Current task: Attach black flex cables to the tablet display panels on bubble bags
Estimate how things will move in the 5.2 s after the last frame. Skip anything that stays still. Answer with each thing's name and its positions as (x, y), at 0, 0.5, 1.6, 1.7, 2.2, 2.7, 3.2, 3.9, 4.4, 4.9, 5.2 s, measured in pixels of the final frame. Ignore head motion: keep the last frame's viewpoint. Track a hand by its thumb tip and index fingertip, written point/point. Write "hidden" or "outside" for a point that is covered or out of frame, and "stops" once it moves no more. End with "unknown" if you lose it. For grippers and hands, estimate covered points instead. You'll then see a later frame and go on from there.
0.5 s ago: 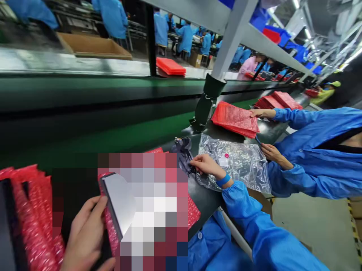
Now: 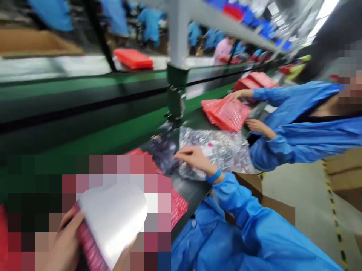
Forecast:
black S-shaped flex cable: hidden (174, 157) (173, 157) (174, 156) (161, 161) (145, 196) (142, 199) (138, 199) (147, 189) (135, 183) (133, 187)
right hand: (170, 159)/(174, 161) (180, 172)/(183, 167) (179, 174)/(186, 177) (179, 175)/(187, 178) (171, 194)/(177, 187) (156, 227)/(170, 219) (162, 222)/(172, 218) (165, 222)/(174, 218) (166, 211)/(178, 201) (155, 200)/(165, 193) (155, 208)/(164, 196)

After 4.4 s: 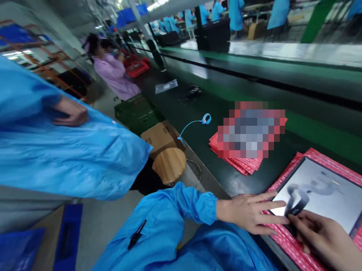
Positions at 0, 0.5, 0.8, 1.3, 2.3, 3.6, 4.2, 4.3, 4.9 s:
black S-shaped flex cable: (301, 191) (297, 175) (296, 176) (295, 178) (292, 182) (298, 187) (295, 184) (294, 184) (289, 177)
left hand: (276, 234)/(283, 220) (279, 219)/(285, 203) (279, 219)/(280, 200) (269, 243)/(274, 230) (261, 224)/(267, 219) (252, 219)/(269, 219) (249, 217)/(265, 219) (248, 215)/(264, 215) (246, 212)/(259, 214)
right hand: (284, 218)/(293, 233) (284, 200)/(292, 210) (280, 201)/(291, 210) unknown

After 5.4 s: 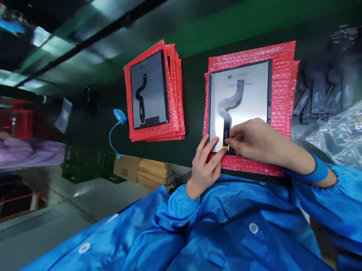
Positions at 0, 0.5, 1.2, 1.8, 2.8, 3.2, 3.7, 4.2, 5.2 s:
black S-shaped flex cable: (222, 108) (224, 108) (223, 110) (223, 110) (218, 115) (212, 116) (213, 112) (225, 104) (227, 103)
right hand: (229, 140)/(232, 147) (230, 140)/(233, 148) (231, 142)/(235, 149) (232, 142)/(235, 149) (232, 146)/(241, 154) (226, 145)/(233, 152) (225, 142)/(229, 150) (228, 138)/(232, 146) (231, 139)/(233, 146)

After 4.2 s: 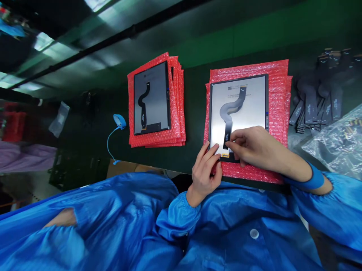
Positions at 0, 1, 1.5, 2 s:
black S-shaped flex cable: (225, 112) (226, 111) (267, 99) (318, 83)

